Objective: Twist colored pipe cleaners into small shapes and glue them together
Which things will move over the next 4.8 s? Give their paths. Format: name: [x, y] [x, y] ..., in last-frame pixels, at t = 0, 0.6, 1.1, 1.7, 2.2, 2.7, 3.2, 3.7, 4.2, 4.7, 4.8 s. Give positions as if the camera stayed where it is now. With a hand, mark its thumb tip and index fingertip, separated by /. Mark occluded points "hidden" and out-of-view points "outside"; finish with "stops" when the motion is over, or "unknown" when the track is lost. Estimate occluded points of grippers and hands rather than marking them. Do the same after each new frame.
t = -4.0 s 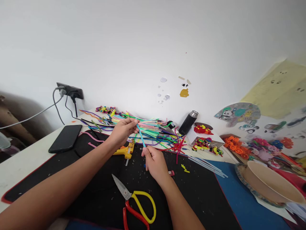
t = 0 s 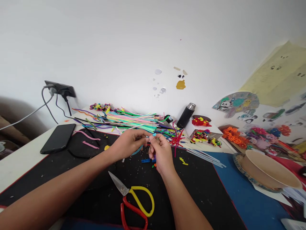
light blue pipe cleaner: [139, 149] [137, 152] [137, 150] [150, 134] [150, 133] [150, 133] [150, 134] [151, 136] [148, 139] [147, 142] [149, 143]
left hand: [149, 139]/[153, 139] [150, 141]/[150, 143] [152, 141]/[153, 143] [148, 134]/[143, 138] [142, 132]/[141, 132] [141, 132]/[141, 132] [139, 131]/[142, 130] [146, 138]/[144, 144] [149, 139]/[139, 147] [149, 144]/[142, 153] [150, 146]/[147, 152]
right hand: [151, 135]/[152, 139] [150, 136]/[152, 137] [153, 135]/[156, 139] [164, 130]/[167, 136] [164, 131]/[167, 136] [164, 131]/[168, 136] [164, 131]/[167, 136] [165, 130]/[168, 135] [159, 132]/[162, 137] stops

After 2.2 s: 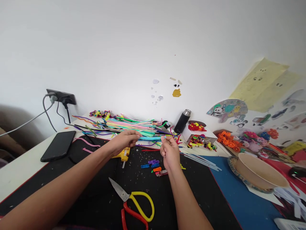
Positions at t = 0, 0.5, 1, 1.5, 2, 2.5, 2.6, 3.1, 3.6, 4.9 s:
light blue pipe cleaner: [149, 139] [150, 138] [149, 139] [150, 142] [147, 144] [147, 147] [149, 148] [150, 143] [155, 144] [153, 144]
left hand: [142, 138]/[141, 138] [141, 138]/[141, 138] [139, 137]/[141, 136] [146, 143]/[144, 149] [148, 145]/[139, 153] [149, 149]/[142, 158] [150, 150]/[147, 157] [150, 144]/[148, 152] [153, 149]/[145, 155] [153, 160]/[143, 167]
right hand: [162, 136]/[165, 141] [162, 136]/[166, 141] [162, 136]/[165, 141] [163, 135]/[166, 140] [158, 138]/[160, 142] [157, 138]/[160, 142] [158, 138]/[161, 142] [154, 139]/[152, 144] [156, 138]/[153, 143] [153, 139]/[150, 145]

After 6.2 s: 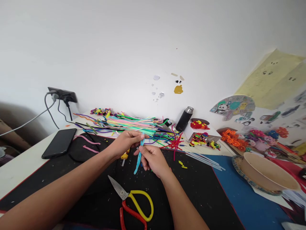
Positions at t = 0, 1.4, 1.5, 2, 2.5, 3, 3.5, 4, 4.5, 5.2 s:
light blue pipe cleaner: [140, 156] [136, 155] [137, 155] [136, 154] [138, 154] [142, 152] [147, 150] [157, 142] [161, 141] [158, 140]
left hand: [146, 137]/[147, 141] [147, 139]/[147, 144] [147, 138]/[147, 143] [148, 139]/[145, 145] [148, 141]/[146, 144] [148, 136]/[150, 139] [153, 144]/[147, 145] [152, 154]/[148, 155] [149, 154]/[151, 154] [148, 147]/[144, 148]
right hand: [139, 145]/[135, 155] [140, 145]/[140, 152] [140, 145]/[140, 152] [139, 146]/[140, 153] [140, 145]/[142, 151] [144, 142]/[144, 151] [152, 139]/[150, 146] [163, 134]/[158, 138] [169, 132]/[164, 136] [166, 133]/[161, 137]

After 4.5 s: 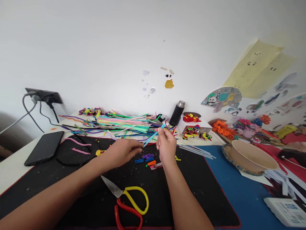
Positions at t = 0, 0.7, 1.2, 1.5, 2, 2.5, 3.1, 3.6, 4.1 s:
left hand: [142, 150]/[145, 150] [140, 143]/[137, 145] [138, 139]/[139, 139] [142, 149]/[141, 152] [138, 149]/[138, 153] [137, 146]/[137, 153] [137, 148]/[144, 143] [136, 150]/[144, 145] [132, 151]/[143, 146]
right hand: [160, 127]/[156, 131] [157, 128]/[153, 132] [158, 127]/[155, 131] [155, 128]/[152, 132] [153, 129]/[149, 133] [155, 128]/[151, 132] [154, 128]/[150, 133] stops

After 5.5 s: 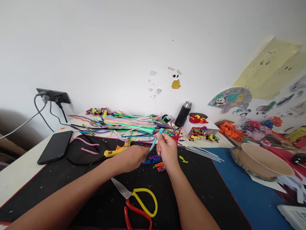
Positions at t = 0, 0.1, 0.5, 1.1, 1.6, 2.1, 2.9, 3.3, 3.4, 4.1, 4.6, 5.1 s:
left hand: [141, 157]/[145, 160] [143, 156]/[146, 160] [152, 145]/[155, 150] [150, 147]/[156, 147] [148, 143]/[149, 146] [150, 149]/[155, 148] [149, 147]/[151, 148] [148, 150]/[153, 149] [149, 151]/[154, 150] [150, 152]/[157, 152] stops
right hand: [158, 132]/[154, 137] [160, 131]/[156, 136] [165, 130]/[160, 134] stops

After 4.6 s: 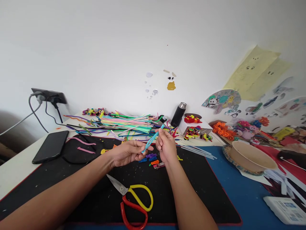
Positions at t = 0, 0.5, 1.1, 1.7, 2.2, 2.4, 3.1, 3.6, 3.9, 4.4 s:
light blue pipe cleaner: [153, 138] [153, 139] [154, 138] [154, 139] [142, 143] [143, 143] [147, 138] [150, 136] [151, 134] [152, 133]
left hand: [146, 149]/[152, 149] [146, 149]/[153, 150] [147, 150]/[153, 149] [148, 151]/[149, 154] [146, 138]/[148, 148] [145, 135]/[149, 149] [147, 138]/[143, 150] [147, 143]/[145, 150] [147, 137]/[145, 146] [147, 137]/[145, 145]
right hand: [160, 128]/[156, 132] [160, 128]/[156, 132] [160, 128]/[156, 132] [159, 128]/[155, 133] [148, 133]/[146, 140] [148, 133]/[146, 138] [148, 133]/[146, 142] [151, 131]/[147, 138] [150, 132]/[146, 139] [149, 133]/[147, 144]

